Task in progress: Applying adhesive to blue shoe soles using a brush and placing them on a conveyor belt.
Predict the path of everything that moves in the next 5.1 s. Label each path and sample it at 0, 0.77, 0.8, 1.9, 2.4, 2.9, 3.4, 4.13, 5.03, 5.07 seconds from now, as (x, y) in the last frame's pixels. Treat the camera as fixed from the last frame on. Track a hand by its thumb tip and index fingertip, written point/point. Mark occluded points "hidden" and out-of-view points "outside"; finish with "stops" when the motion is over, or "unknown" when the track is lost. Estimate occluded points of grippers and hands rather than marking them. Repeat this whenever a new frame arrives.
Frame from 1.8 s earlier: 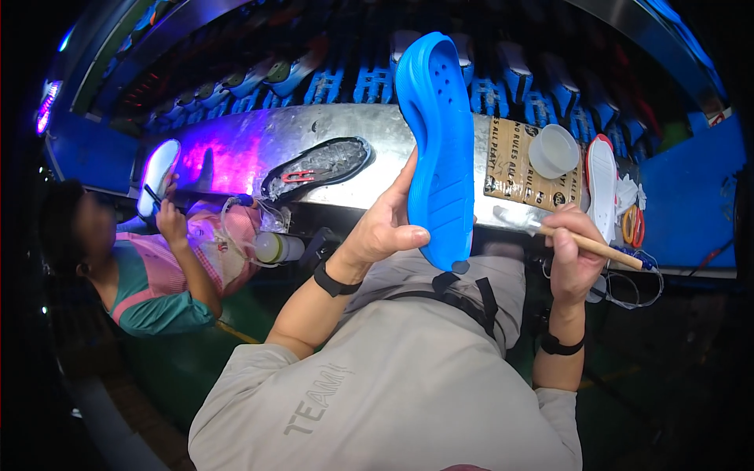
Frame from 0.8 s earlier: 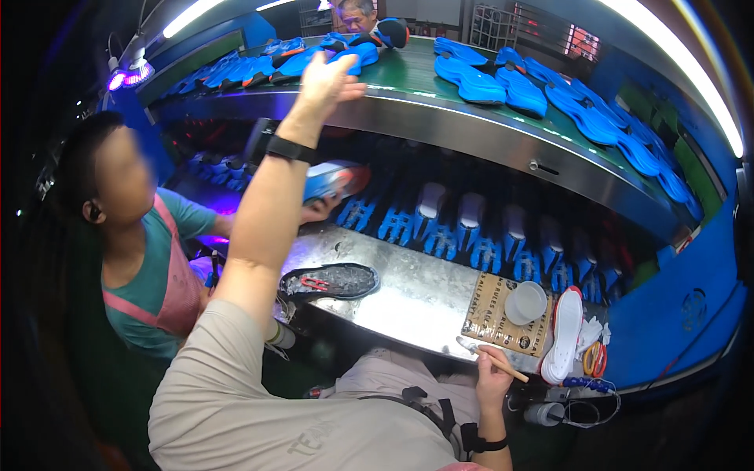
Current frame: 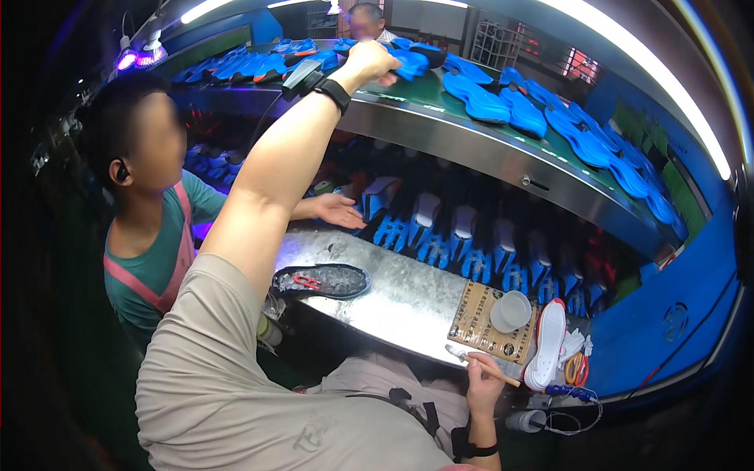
blue shoe sole: (403, 61) (378, 302) (377, 318) (414, 359) (418, 350) (415, 341) (413, 331) (457, 90) hidden hidden
wooden-handled glue brush: (483, 366) (553, 329) (552, 326) (489, 344) (487, 352) (480, 371) (481, 385) (503, 374) (467, 332) (468, 332)
left hand: (401, 59)/(393, 71) (341, 227)/(349, 231) (355, 244)/(361, 251) (397, 369)/(421, 348) (400, 366)/(423, 337) (401, 358)/(421, 323) (396, 349)/(417, 320) (427, 81)/(423, 63) (435, 264)/(439, 243) (436, 265)/(440, 244)
right hand: (472, 362)/(471, 357) (541, 326)/(541, 324) (541, 323)/(541, 322) (476, 340)/(476, 332) (473, 349)/(473, 343) (464, 366)/(463, 362) (464, 381)/(463, 376) (490, 366)/(489, 362) (463, 331)/(466, 324) (465, 331)/(468, 324)

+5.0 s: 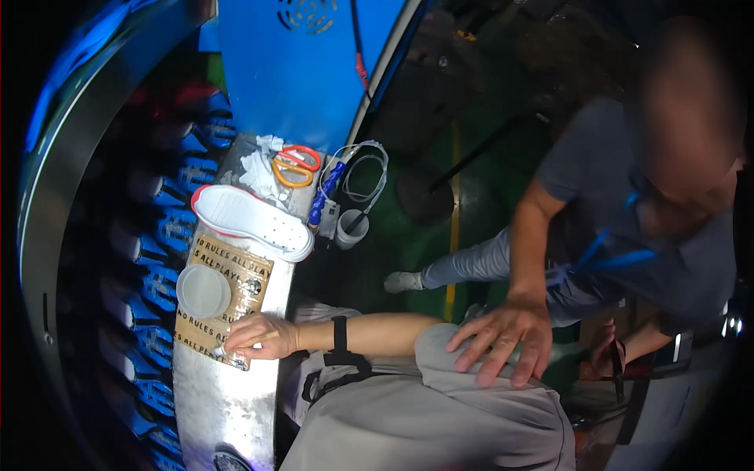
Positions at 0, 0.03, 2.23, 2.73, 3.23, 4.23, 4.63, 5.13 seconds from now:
wooden-handled glue brush: (243, 347) (243, 347) (247, 337) (248, 337) (247, 335) (209, 309) stops
right hand: (242, 352)/(233, 350) (241, 351)/(233, 349) (241, 343)/(229, 339) (242, 344)/(228, 339) (242, 343)/(228, 338) (209, 282)/(180, 283) unknown

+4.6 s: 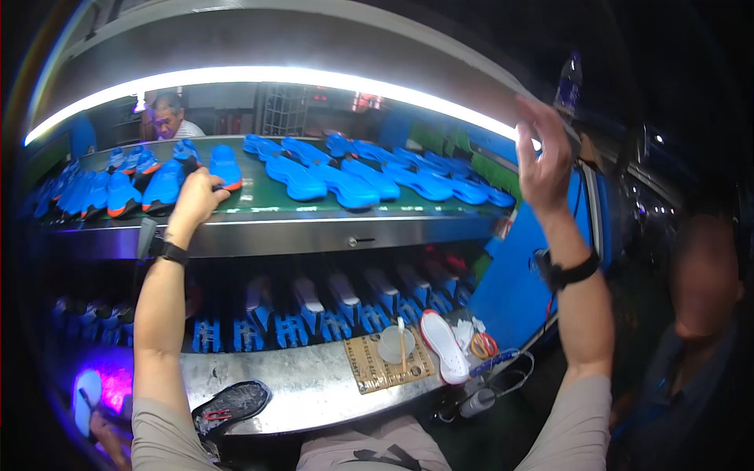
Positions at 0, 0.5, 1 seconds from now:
right hand: (517, 131)/(516, 106) (464, 42)/(459, 51) (474, 50)/(480, 72)

